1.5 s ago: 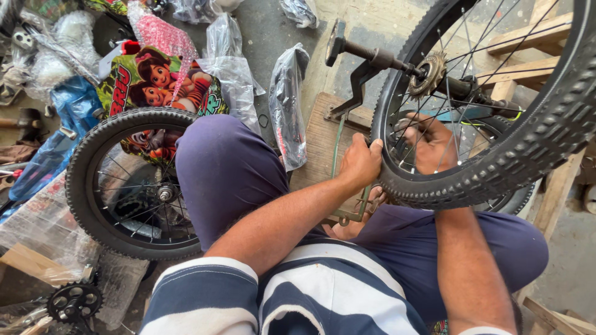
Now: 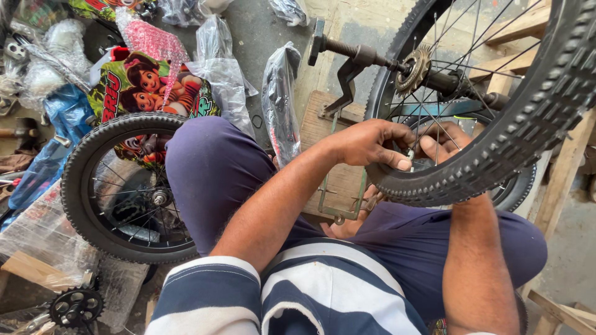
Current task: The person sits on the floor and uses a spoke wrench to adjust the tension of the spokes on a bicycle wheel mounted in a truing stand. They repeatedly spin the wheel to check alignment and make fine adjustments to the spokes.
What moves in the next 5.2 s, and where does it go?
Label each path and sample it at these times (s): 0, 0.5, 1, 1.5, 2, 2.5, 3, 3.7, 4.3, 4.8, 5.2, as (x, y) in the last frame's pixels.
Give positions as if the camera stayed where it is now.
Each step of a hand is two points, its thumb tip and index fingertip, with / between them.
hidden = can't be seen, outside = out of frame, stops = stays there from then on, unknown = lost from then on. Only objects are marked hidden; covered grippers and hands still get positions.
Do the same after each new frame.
round metal spoke wrench: (414, 146) (398, 144) (405, 144) (400, 151) (399, 149) (403, 145) (396, 148) (398, 151) (398, 148) (398, 129) (391, 133)
left hand: (408, 169)/(413, 150) (400, 132)/(399, 113) (405, 131)/(397, 83) (403, 130)/(398, 81) (403, 128)/(398, 79) (402, 129)/(396, 80) (402, 129)/(396, 80) (401, 130)/(396, 82) (401, 129)/(397, 80) (396, 124)/(394, 96) (396, 125)/(396, 98)
right hand: (425, 138)/(424, 132) (404, 144)/(402, 131) (414, 143)/(410, 131) (403, 155)/(402, 141) (405, 149)/(405, 130) (407, 144)/(404, 130) (398, 153)/(403, 137) (401, 150)/(410, 141) (406, 146)/(409, 135) (399, 129)/(401, 117) (391, 132)/(393, 125)

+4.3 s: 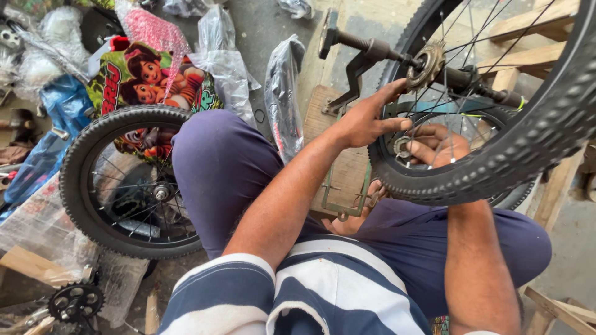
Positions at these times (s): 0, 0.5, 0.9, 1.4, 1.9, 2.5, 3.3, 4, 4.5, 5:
bicycle wheel with knobby tire and sprocket: (481, 93) (478, 96) (475, 95) (481, 97) (484, 99) (479, 90) (503, 86) (484, 91) (488, 85) (488, 85)
round metal spoke wrench: (403, 146) (404, 126) (397, 130) (394, 134) (393, 137) (422, 135) hidden hidden hidden hidden
left hand: (408, 127)/(404, 78) (403, 121)/(401, 94) (403, 122)/(403, 96) (404, 124)/(402, 99) (399, 122)/(395, 101) (371, 97)/(357, 90) (371, 97)/(353, 89) (370, 98)/(352, 91) (368, 99)/(351, 91) (362, 95)/(346, 85)
right hand: (411, 144)/(414, 132) (405, 127)/(407, 115) (397, 129)/(399, 122) (385, 135)/(404, 125) (385, 139)/(392, 127) (428, 131)/(428, 122) (459, 154)/(474, 118) (462, 121)/(467, 102) (409, 174)/(413, 153) (397, 147)/(401, 133)

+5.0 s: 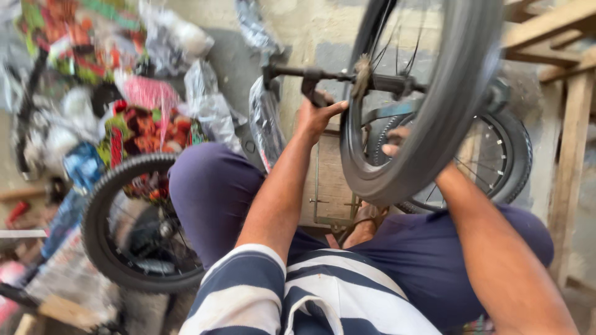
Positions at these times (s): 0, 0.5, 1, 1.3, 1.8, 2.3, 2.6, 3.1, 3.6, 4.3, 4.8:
bicycle wheel with knobby tire and sprocket: (419, 91) (419, 91) (419, 91) (419, 91) (379, 80) (357, 68) (357, 68) (357, 68) (357, 68) (392, 80) (413, 81)
left hand: (344, 106)/(328, 99) (333, 141)/(317, 132) (346, 170)/(341, 157) (377, 152)/(373, 134) (410, 16)/outside (321, 163)/(323, 160) (341, 183)/(338, 174) (364, 201)/(350, 177) (382, 211)/(356, 166) (395, 209)/(387, 184) (379, 196)/(371, 158)
right hand: (385, 149)/(391, 135) (364, 112)/(362, 115) (370, 106)/(371, 108) (366, 106)/(368, 107) (367, 107)/(367, 107) (361, 101)/(362, 101) (361, 100)/(361, 99) (364, 99)/(364, 99) (363, 101)/(363, 101) (366, 123)/(359, 121) (352, 164)/(353, 156)

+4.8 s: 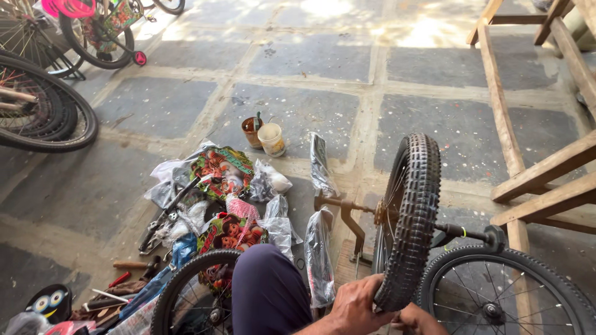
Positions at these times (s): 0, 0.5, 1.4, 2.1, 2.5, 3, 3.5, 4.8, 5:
bicycle wheel with knobby tire and sprocket: (407, 221) (416, 230) (416, 230) (408, 231) (408, 230) (409, 230) (410, 229) (412, 231) (419, 231)
left hand: (394, 315)/(385, 278) (373, 283)/(375, 261) (352, 266)/(359, 269) (402, 327)/(391, 289) (399, 325)/(388, 289) (406, 328)/(390, 284) (400, 329)/(387, 285) outside/(387, 285) (379, 279)/(374, 254)
right hand: (393, 310)/(395, 304) (441, 270)/(441, 247) (425, 239)/(424, 231) (425, 237)/(427, 228) (425, 237)/(426, 227) (430, 238)/(430, 226) (443, 256)/(433, 237) (445, 254)/(440, 259) (441, 261)/(448, 240)

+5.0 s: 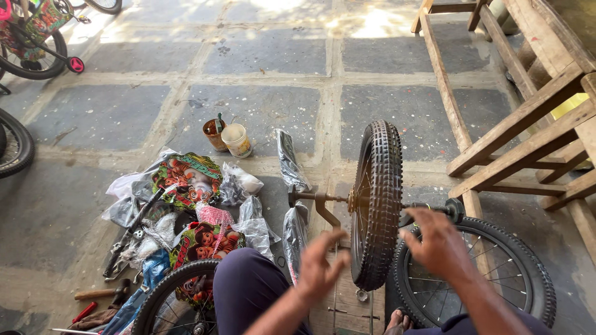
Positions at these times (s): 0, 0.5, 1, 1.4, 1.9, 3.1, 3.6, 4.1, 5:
left hand: (350, 257)/(343, 235) (332, 188)/(320, 183) (328, 194)/(317, 185) (328, 192)/(318, 185) (328, 194)/(317, 187) (333, 194)/(322, 187) (331, 195)/(319, 188) (329, 196)/(317, 188) (334, 185)/(324, 173)
right hand: (404, 232)/(409, 212) (429, 196)/(445, 201) (432, 209)/(444, 204) (427, 208)/(442, 195) (430, 205)/(440, 194) (435, 210)/(449, 195) (437, 191)/(447, 199) (438, 202)/(450, 198) (440, 207)/(432, 201)

